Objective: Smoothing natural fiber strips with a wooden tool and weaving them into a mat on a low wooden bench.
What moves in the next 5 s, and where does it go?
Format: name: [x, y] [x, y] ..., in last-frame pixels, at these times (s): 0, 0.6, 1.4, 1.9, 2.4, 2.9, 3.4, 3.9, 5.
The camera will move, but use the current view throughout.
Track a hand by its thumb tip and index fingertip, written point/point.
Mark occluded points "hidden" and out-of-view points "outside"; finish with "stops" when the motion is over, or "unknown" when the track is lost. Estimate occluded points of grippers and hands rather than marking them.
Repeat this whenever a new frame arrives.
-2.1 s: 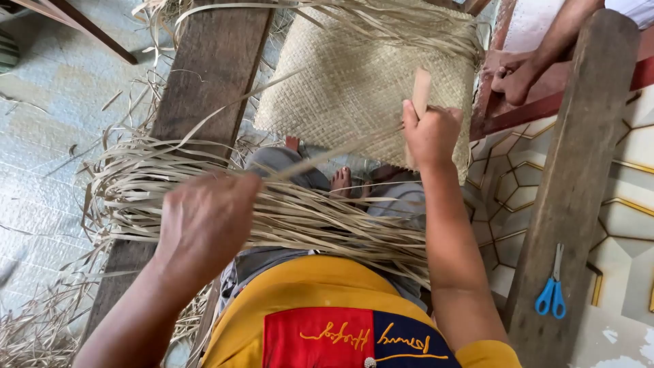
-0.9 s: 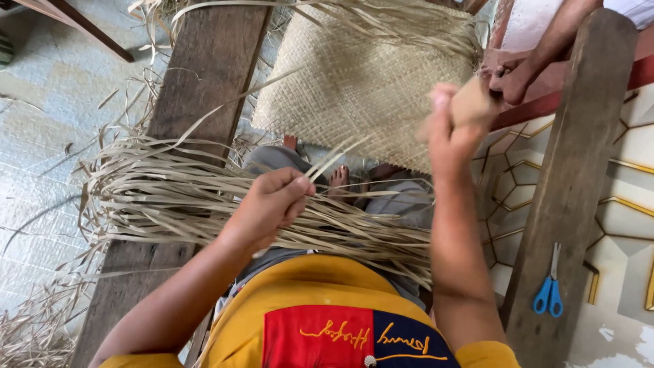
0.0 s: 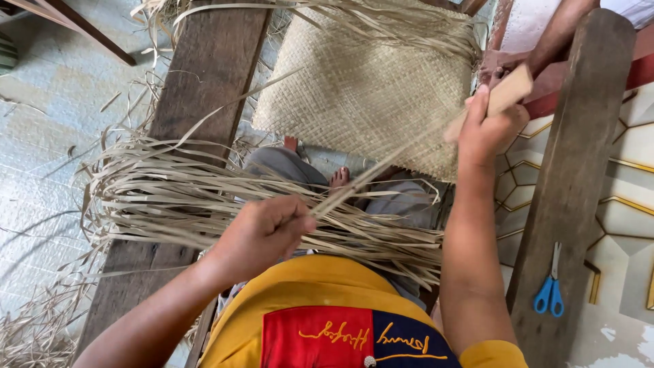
flat wooden smoothing tool: [488, 104] [350, 151] [364, 157] [433, 115] [361, 187] [415, 113] [419, 125] [345, 136] [337, 150]
single pale fiber strip: [373, 172] [332, 183] [347, 172] [346, 166] [334, 176] [353, 157] [344, 144] [329, 171] [322, 182]
left hand: [309, 219]/[309, 233] [312, 190]/[316, 201] [344, 181]/[339, 184] [294, 196]/[292, 204] [330, 176]/[335, 187] [314, 192]/[319, 201] [309, 180]/[315, 188] [314, 183]/[316, 194] [306, 199]/[309, 194]
right hand: [482, 89]/[475, 98] [333, 154]/[352, 163] [345, 161]/[364, 174] [423, 111]/[433, 131] [335, 175]/[330, 173] [401, 96]/[416, 94] [402, 121]/[392, 134] [327, 136]/[342, 142] [318, 155]/[338, 167]

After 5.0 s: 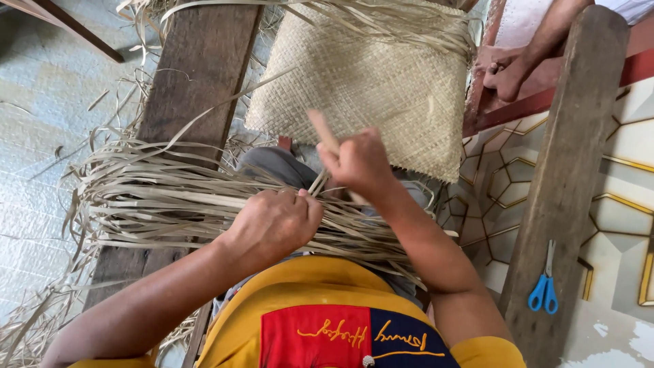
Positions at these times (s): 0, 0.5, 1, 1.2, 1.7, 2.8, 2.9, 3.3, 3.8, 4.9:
flat wooden smoothing tool: [333, 150] [426, 101] [333, 161] [383, 122] [360, 134] [419, 155] [374, 164] [418, 126] [371, 153] [452, 126]
single pale fiber strip: [318, 183] [335, 167] [317, 186] [329, 179] [346, 158] [328, 153] [335, 167] [355, 163] [330, 186] [349, 184]
left hand: [301, 201]/[304, 196] [282, 212]/[283, 212] [310, 191]/[304, 202] [300, 211]/[292, 219] [336, 170]/[333, 172] [304, 170]/[313, 178] [324, 174]/[329, 182] [324, 193]/[324, 206] [312, 197]/[306, 202] [279, 221]/[269, 227]
right hand: [314, 156]/[334, 168] [409, 100]/[418, 103] [314, 165]/[317, 146] [368, 111]/[379, 124] [340, 138]/[360, 150] [413, 126]/[409, 117] [358, 179]/[340, 166] [398, 114]/[415, 109] [371, 140]/[372, 134] [424, 113]/[427, 127]

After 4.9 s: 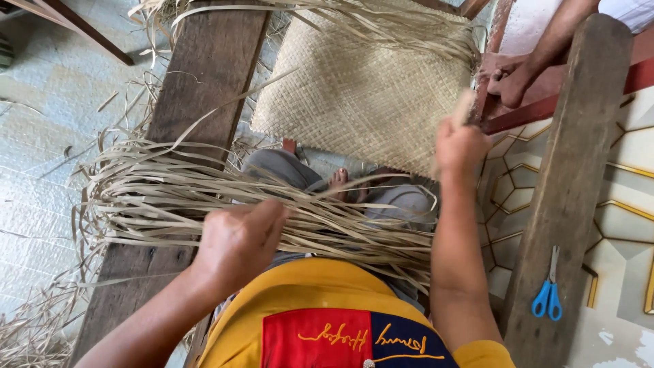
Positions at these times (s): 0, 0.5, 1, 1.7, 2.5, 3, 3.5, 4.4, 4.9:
flat wooden smoothing tool: [455, 128] [407, 150] [378, 208] [494, 155] [391, 179] [503, 149] [401, 144] [430, 105] [404, 119]
single pale fiber strip: [353, 184] [339, 123] [411, 193] [410, 150] [373, 167] [388, 132] [369, 182] [404, 227] [399, 186]
left hand: [284, 219]/[273, 225] [279, 191]/[286, 200] [345, 196]/[358, 195] [316, 168]/[323, 171] [361, 171]/[359, 175] [337, 163]/[340, 160] [352, 205]/[350, 210] [309, 269]/[361, 256] [372, 178]/[377, 172]
right hand: [427, 115]/[430, 129] [385, 171]/[387, 166] [351, 206]/[348, 187] [470, 148]/[477, 154] [378, 181]/[368, 159] [507, 127]/[480, 117] [387, 133]/[398, 147] [426, 107]/[430, 108] [408, 128]/[409, 100]

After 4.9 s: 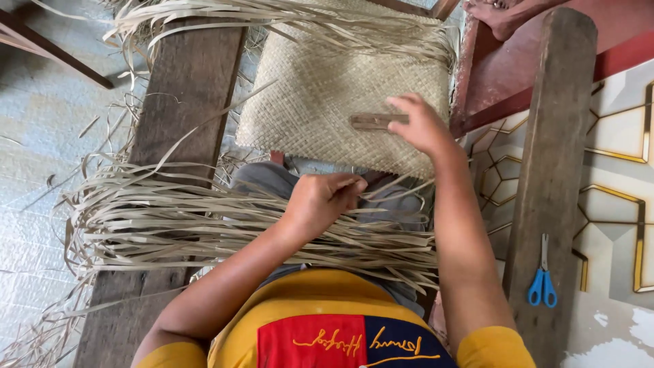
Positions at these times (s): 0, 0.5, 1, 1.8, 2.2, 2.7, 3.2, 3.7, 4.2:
single pale fiber strip: [386, 189] [369, 197] [374, 200] [370, 205] [372, 200] [375, 194] [387, 185] [386, 184] [379, 185]
left hand: [359, 184]/[363, 177] [378, 204]/[373, 186] [360, 204]/[364, 200] [331, 181]/[334, 164] [341, 204]/[343, 191] [346, 187]/[337, 190] [354, 192]/[352, 194] [357, 189]/[356, 197] [353, 186]/[349, 190]
right hand: [390, 131]/[389, 103] [377, 189]/[372, 182] [383, 201]/[382, 201] [407, 209]/[403, 209] [411, 202]/[409, 206] [411, 200]/[407, 204] [399, 192]/[408, 195] [385, 195]/[384, 192] [405, 182]/[410, 184]

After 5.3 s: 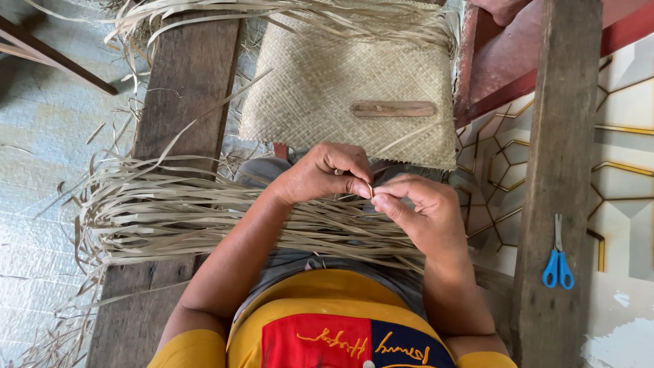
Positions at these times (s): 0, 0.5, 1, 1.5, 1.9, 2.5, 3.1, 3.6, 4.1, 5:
single pale fiber strip: [372, 192] [373, 194] [375, 205] [374, 201] [375, 204] [373, 204] [374, 205] [375, 207] [379, 209] [377, 174]
left hand: [374, 191]/[381, 182] [377, 192]/[386, 183] [376, 209]/[386, 199] [376, 206]/[384, 197] [376, 206]/[383, 197] [373, 206]/[379, 199] [374, 209]/[379, 201] [376, 211]/[382, 204] [376, 216]/[381, 209] [379, 189]/[381, 195]
right hand: [375, 199]/[374, 196] [376, 199]/[376, 193] [381, 203]/[378, 211] [377, 206]/[376, 201] [377, 204]/[378, 203] [378, 206]/[376, 201] [377, 204]/[376, 205] [379, 207]/[379, 205] [381, 204]/[383, 214] [393, 185]/[388, 193]

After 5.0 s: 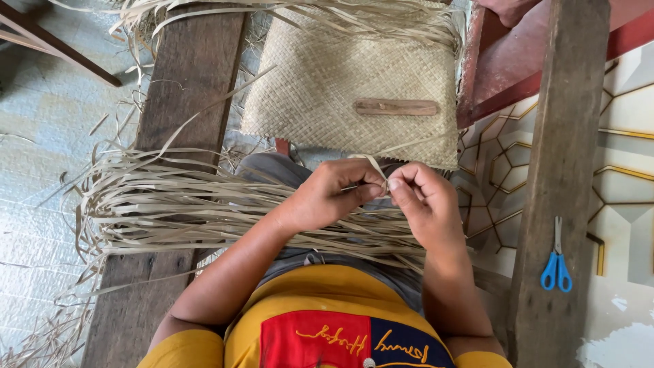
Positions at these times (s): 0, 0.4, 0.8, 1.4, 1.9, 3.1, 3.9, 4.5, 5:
single pale fiber strip: [379, 171] [383, 170] [394, 177] [391, 175] [389, 172] [394, 176] [390, 173] [395, 181] [395, 177]
left hand: [381, 186]/[383, 192] [385, 181]/[389, 187] [391, 201]/[388, 181] [388, 187]/[389, 185] [388, 187]/[388, 185] [390, 185]/[394, 181] [392, 189]/[399, 184] [391, 195]/[396, 188] [388, 187]/[389, 181]
right hand: [395, 182]/[390, 190] [398, 183]/[395, 188] [404, 182]/[398, 185] [406, 184]/[405, 188] [399, 184]/[401, 179] [404, 184]/[404, 180] [405, 189]/[406, 187] [403, 193]/[403, 191] [419, 189]/[430, 184]

